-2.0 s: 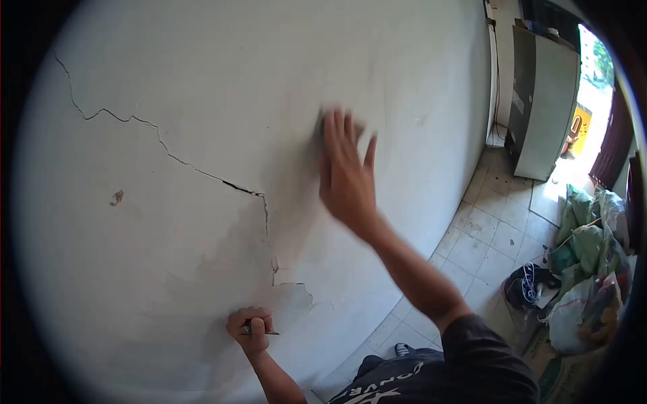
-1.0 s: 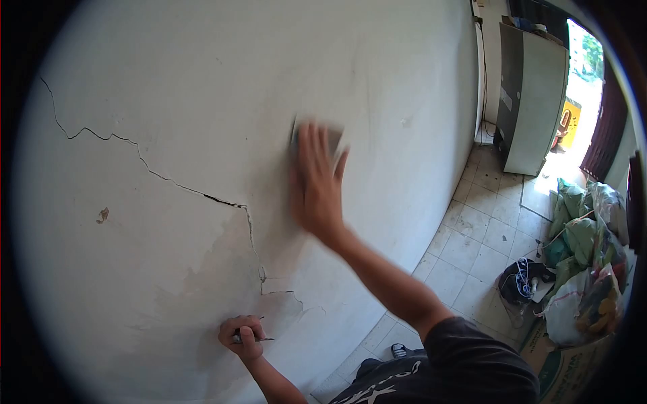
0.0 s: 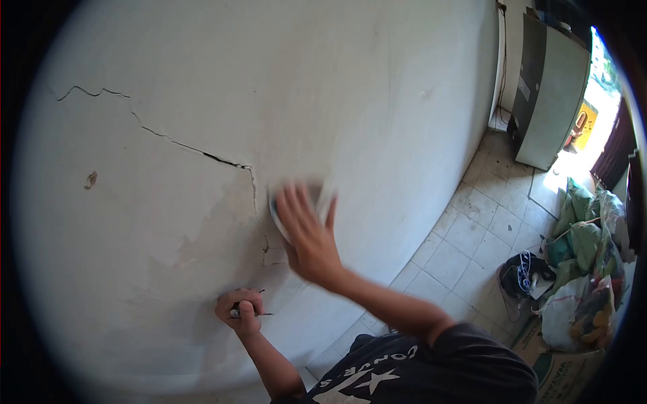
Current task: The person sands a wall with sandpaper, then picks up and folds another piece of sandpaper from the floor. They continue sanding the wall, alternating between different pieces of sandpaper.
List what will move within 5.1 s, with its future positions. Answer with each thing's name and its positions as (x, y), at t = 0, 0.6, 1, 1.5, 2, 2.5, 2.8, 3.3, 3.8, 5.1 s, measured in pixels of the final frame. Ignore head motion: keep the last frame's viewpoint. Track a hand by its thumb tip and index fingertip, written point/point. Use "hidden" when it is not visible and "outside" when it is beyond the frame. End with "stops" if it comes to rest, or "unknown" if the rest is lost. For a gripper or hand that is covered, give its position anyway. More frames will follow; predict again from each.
folded brown sandpaper piece: (296, 204) (307, 181) (289, 190) (275, 152) (309, 257) (329, 207) (330, 227) (334, 215) (335, 216) (386, 301)
rolled brown sandpaper: (240, 312) (240, 312) (232, 322) (225, 327) (229, 327) (236, 324) (237, 322) (240, 319) (232, 323) (234, 322)
left hand: (245, 306)/(253, 297) (247, 304)/(254, 295) (242, 315)/(249, 307) (234, 323)/(246, 317) (241, 330)/(251, 321) (248, 325)/(257, 316) (252, 324)/(258, 314) (250, 323)/(259, 314) (242, 327)/(255, 316) (238, 325)/(251, 314)
right hand: (289, 236)/(281, 195) (300, 214)/(296, 174) (280, 220)/(271, 184) (273, 185)/(259, 140) (305, 277)/(301, 252) (318, 232)/(321, 201) (321, 248)/(323, 220) (321, 238)/(325, 209) (319, 240)/(328, 210) (312, 286)/(318, 260)

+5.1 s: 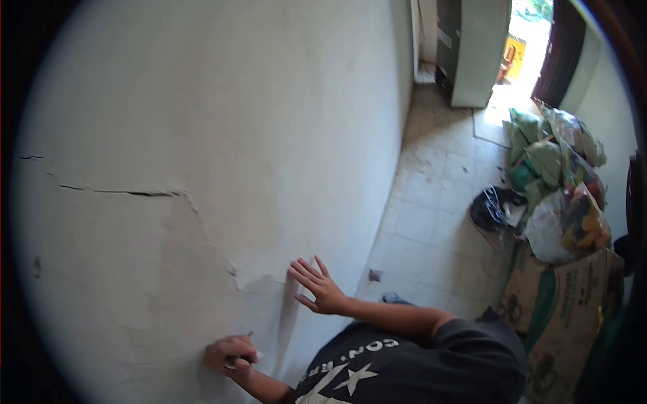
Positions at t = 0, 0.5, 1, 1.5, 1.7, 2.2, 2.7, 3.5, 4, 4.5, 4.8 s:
folded brown sandpaper piece: (375, 275) (375, 275) (375, 275) (375, 275) (375, 275) (370, 278) (368, 278) (403, 290) (419, 288) (433, 309) (413, 327)
rolled brown sandpaper: (235, 362) (337, 308) (397, 289) (401, 296) (400, 292) (399, 294) (392, 296) (417, 291) (397, 296) (401, 320) (377, 326)
left hand: (239, 364)/(247, 346) (329, 296)/(328, 292) (371, 292)/(371, 295) (384, 288)/(382, 289) (377, 278)/(375, 282) (371, 280)/(372, 288) (369, 279)/(372, 281) (394, 294)/(393, 291) (409, 289)/(408, 292) (401, 319)/(415, 309) (379, 318)/(390, 314)
right hand: (295, 293)/(291, 264) (338, 307)/(334, 304) (401, 285)/(401, 285) (405, 294)/(404, 295) (402, 289)/(401, 290) (400, 293)/(398, 296) (394, 294)/(392, 297) (411, 295)/(416, 292) (409, 309)/(409, 296) (433, 282)/(417, 288) (423, 304)/(415, 297)

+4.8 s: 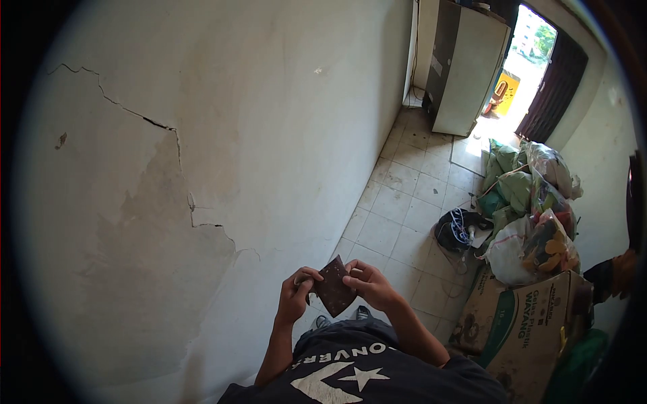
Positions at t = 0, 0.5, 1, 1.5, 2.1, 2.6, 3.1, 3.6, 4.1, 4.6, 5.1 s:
folded brown sandpaper piece: (335, 287) (319, 267) (297, 279) (288, 286) (268, 257) (189, 153) (208, 162) (195, 145) (214, 199) (246, 102) (226, 92)
rolled brown sandpaper: (306, 288) (271, 276) (259, 279) (247, 288) (198, 288) (181, 300) (178, 288) (180, 277) (182, 274) (183, 264) (192, 257)
left hand: (309, 281)/(320, 279) (265, 269)/(270, 262) (275, 275)/(271, 278) (262, 284)/(265, 288) (210, 277)/(211, 278) (193, 296)/(197, 290) (190, 282)/(194, 279) (193, 274)/(199, 270) (196, 270)/(201, 266) (198, 257)/(203, 255) (204, 255)/(211, 251)
right hand: (351, 274)/(346, 269) (324, 261)/(317, 260) (298, 269)/(289, 272) (298, 274)/(285, 274) (260, 252)/(260, 247) (196, 157)/(167, 136) (209, 169)/(183, 149) (200, 157)/(173, 133) (224, 204)/(197, 184) (245, 109)/(233, 73) (238, 113)/(225, 83)

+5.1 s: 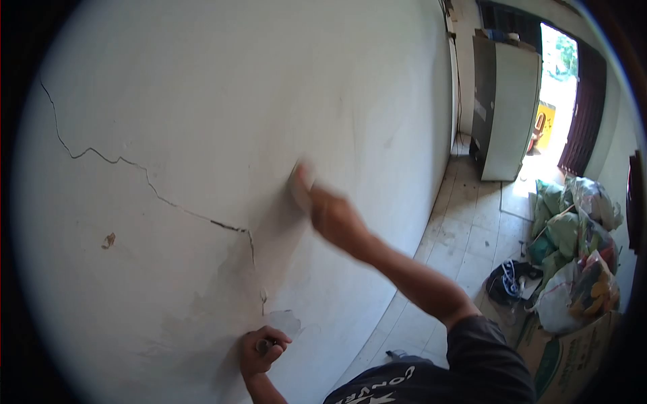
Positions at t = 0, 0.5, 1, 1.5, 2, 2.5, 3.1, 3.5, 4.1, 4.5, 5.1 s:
folded brown sandpaper piece: (301, 186) (316, 190) (332, 123) (306, 244) (327, 238) (330, 273) (324, 305) (362, 204) (318, 277) (296, 315) (319, 301)
rolled brown sandpaper: (264, 346) (234, 365) (221, 330) (222, 337) (222, 337) (226, 335) (228, 333) (240, 326) (219, 370) (231, 370) (233, 384)
left hand: (279, 348)/(283, 340) (244, 375)/(239, 346) (231, 328)/(211, 299) (235, 336)/(220, 307) (228, 344)/(217, 310) (238, 340)/(221, 310) (238, 336)/(221, 308) (255, 329)/(232, 302) (218, 374)/(220, 352) (242, 377)/(231, 347) (241, 395)/(233, 364)
right hand: (314, 209)/(299, 176) (332, 208)/(314, 178) (331, 153)/(330, 117) (317, 255)/(296, 241) (340, 247)/(325, 232) (343, 285)/(322, 275) (339, 316)/(316, 306) (365, 222)/(359, 197) (336, 288)/(319, 276) (313, 325)/(288, 314) (316, 307)/(313, 287)

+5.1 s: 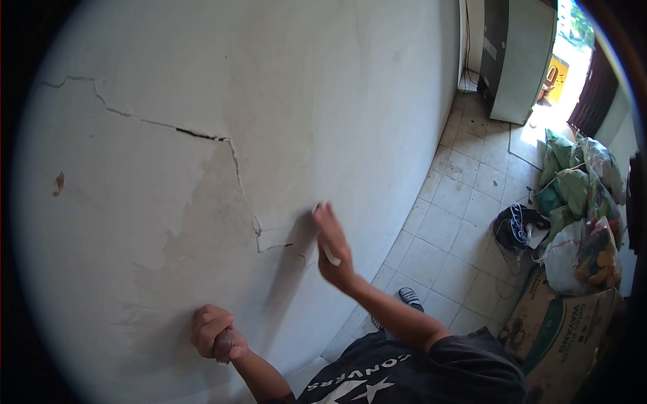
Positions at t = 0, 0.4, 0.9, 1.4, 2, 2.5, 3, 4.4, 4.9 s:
folded brown sandpaper piece: (323, 230) (290, 236) (281, 218) (278, 218) (286, 199) (273, 236) (277, 224) (280, 207) (318, 169)
rolled brown sandpaper: (225, 344) (227, 352) (225, 359) stops
left hand: (235, 359)/(225, 318) (237, 367)/(230, 324) (238, 371)/(231, 330) (240, 374)/(239, 331) (248, 370)/(240, 332) (246, 373)/(240, 335) (245, 377)/(241, 339) (236, 386)/(239, 342) (237, 381)/(240, 339)
right hand: (320, 238)/(316, 213) (288, 253)/(271, 225) (283, 241)/(265, 205) (286, 243)/(271, 195) (296, 226)/(290, 174) (282, 253)/(277, 217) (271, 242)/(282, 207) (275, 226)/(286, 189) (309, 186)/(324, 154)

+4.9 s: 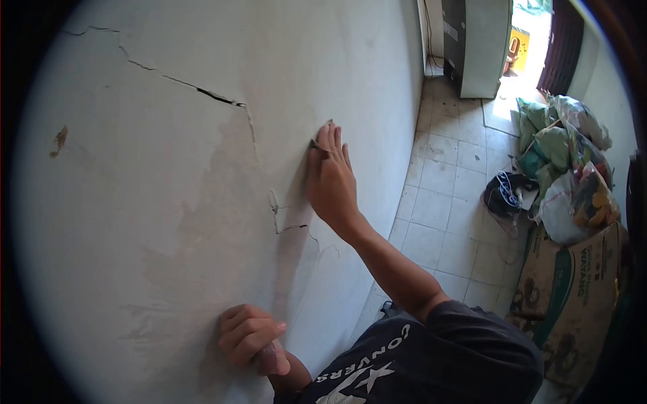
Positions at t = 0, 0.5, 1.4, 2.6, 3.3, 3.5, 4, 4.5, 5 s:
folded brown sandpaper piece: (323, 141) (314, 155) (320, 135) (293, 197) (288, 199) (288, 198) (305, 215) (350, 263) (344, 232)
rolled brown sandpaper: (266, 359) (266, 358) (268, 356) (268, 348) (269, 353) (271, 350) (271, 349) (295, 315) (364, 256)
left hand: (287, 376)/(277, 327) (279, 372)/(273, 324) (283, 374)/(275, 323) (295, 359)/(278, 313) (293, 372)/(280, 319) (296, 366)/(282, 315) (294, 352)/(277, 311) (319, 308)/(303, 301) (367, 239)/(344, 253)
right hand: (316, 160)/(327, 127) (309, 175)/(317, 138) (309, 159)/(316, 125) (285, 232)/(269, 201) (288, 237)/(269, 201) (290, 238)/(272, 202) (303, 247)/(286, 217) (352, 265)/(349, 265) (386, 245)/(358, 242)

